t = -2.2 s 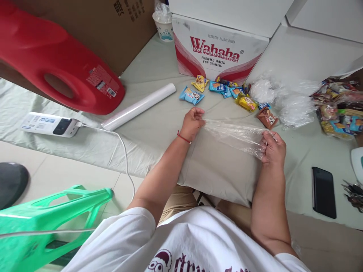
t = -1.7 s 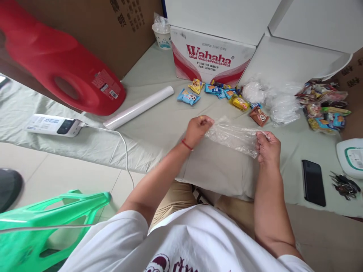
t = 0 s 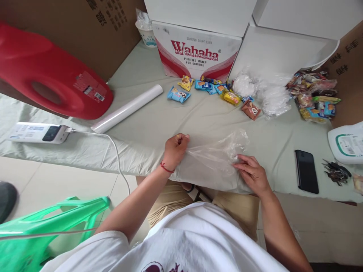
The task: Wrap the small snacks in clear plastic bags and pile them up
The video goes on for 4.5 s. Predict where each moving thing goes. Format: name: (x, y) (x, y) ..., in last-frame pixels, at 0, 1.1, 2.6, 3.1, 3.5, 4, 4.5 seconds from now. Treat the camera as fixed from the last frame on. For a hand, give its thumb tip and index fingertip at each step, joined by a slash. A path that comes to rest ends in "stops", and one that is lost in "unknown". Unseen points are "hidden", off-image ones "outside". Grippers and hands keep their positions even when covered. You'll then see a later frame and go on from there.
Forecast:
clear plastic wrap sheet: (218, 153) (221, 141) (222, 127) (221, 131) (214, 136) (211, 141) (226, 148)
left hand: (189, 136)/(189, 144) (215, 129)/(209, 138) (193, 129)/(191, 134) (197, 135)/(193, 135) (189, 130)/(183, 119) (182, 118)/(181, 102) (208, 149)/(214, 151)
right hand: (240, 168)/(232, 167) (225, 140)/(224, 140) unknown

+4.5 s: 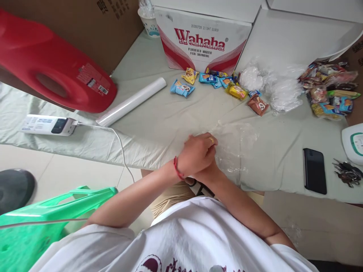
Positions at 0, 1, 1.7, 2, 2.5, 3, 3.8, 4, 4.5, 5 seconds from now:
clear plastic wrap sheet: (230, 145) (222, 132) (210, 133) (214, 134) (215, 129) (216, 137) (211, 134) stops
left hand: (211, 145)/(217, 148) (199, 135)/(196, 121) (194, 134)/(190, 120) (196, 143)/(196, 123) (194, 127)/(195, 115) (207, 117)/(208, 108) stops

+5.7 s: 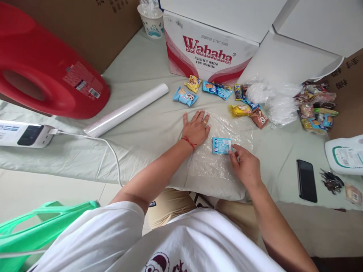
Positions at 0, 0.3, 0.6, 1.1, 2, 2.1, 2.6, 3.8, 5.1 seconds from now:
light blue flat snack packet: (222, 146) (218, 143) (217, 146) (217, 146) (217, 146) (217, 146) (216, 146) (228, 139) (218, 146)
yellow wrapped snack cake: (240, 110) (240, 110) (240, 110) (248, 103) (225, 137) (218, 140) (220, 139) (234, 137) (216, 139)
left hand: (209, 125)/(210, 115) (209, 125)/(208, 115) (209, 125)/(208, 115) (209, 126)/(207, 115) (209, 126)/(207, 115) (208, 126)/(207, 116) (209, 126)/(207, 115) (209, 124)/(208, 115) (197, 123)/(197, 114)
right hand: (230, 151)/(231, 144) (218, 148)/(214, 139) (238, 125)/(232, 116) (246, 109)/(246, 98) (223, 145)/(222, 133) (219, 147)/(219, 134) (222, 149)/(219, 134) (235, 147)/(228, 122) (224, 121)/(222, 119)

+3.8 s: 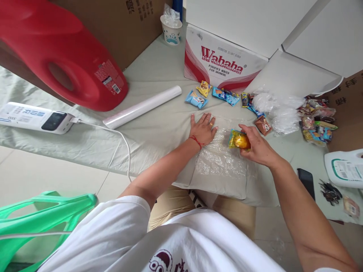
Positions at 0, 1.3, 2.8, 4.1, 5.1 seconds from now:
clear plastic wrap sheet: (224, 151) (225, 147) (229, 151) (224, 145) (218, 142)
light blue flat snack packet: (236, 141) (223, 148) (223, 148) (221, 147) (216, 147)
yellow wrapped snack cake: (240, 141) (222, 142) (218, 141) (219, 141) (211, 139)
left hand: (216, 127)/(215, 118) (205, 124)/(206, 116) (213, 159)/(221, 150) (216, 156)/(217, 151) (189, 136)/(191, 138)
right hand: (240, 150)/(236, 126) (230, 125)/(228, 123) (234, 172)/(229, 168) (234, 154)/(229, 150) (219, 136)/(217, 139)

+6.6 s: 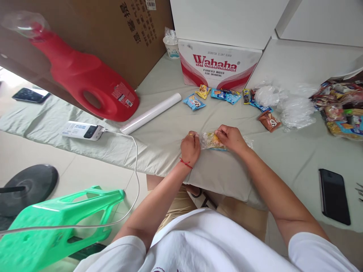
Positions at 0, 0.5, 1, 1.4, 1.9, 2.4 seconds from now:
clear plastic wrap sheet: (214, 141) (214, 142) (215, 141) (237, 147) (221, 143) (227, 147)
yellow wrapped snack cake: (212, 139) (212, 140) (213, 140) (216, 141) (219, 142) (224, 144)
left hand: (196, 135)/(199, 137) (203, 136)/(199, 132) (200, 132)/(199, 139) (213, 134)/(214, 139) (218, 141)/(210, 132) (225, 145)/(216, 142)
right hand: (215, 132)/(218, 137) (215, 133)/(218, 137) (218, 137)/(214, 135) (214, 144)/(211, 145) (224, 142)/(223, 134) (232, 148)/(236, 141)

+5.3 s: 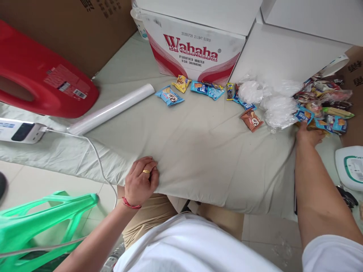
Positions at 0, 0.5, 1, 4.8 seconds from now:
clear plastic wrap sheet: (305, 116) (305, 116) (306, 115) (307, 96)
light blue flat snack packet: (304, 116) (304, 115) (305, 114) (307, 94)
left hand: (155, 169)/(159, 166) (155, 168)/(159, 166) (154, 161)/(158, 158) (206, 130)/(205, 128)

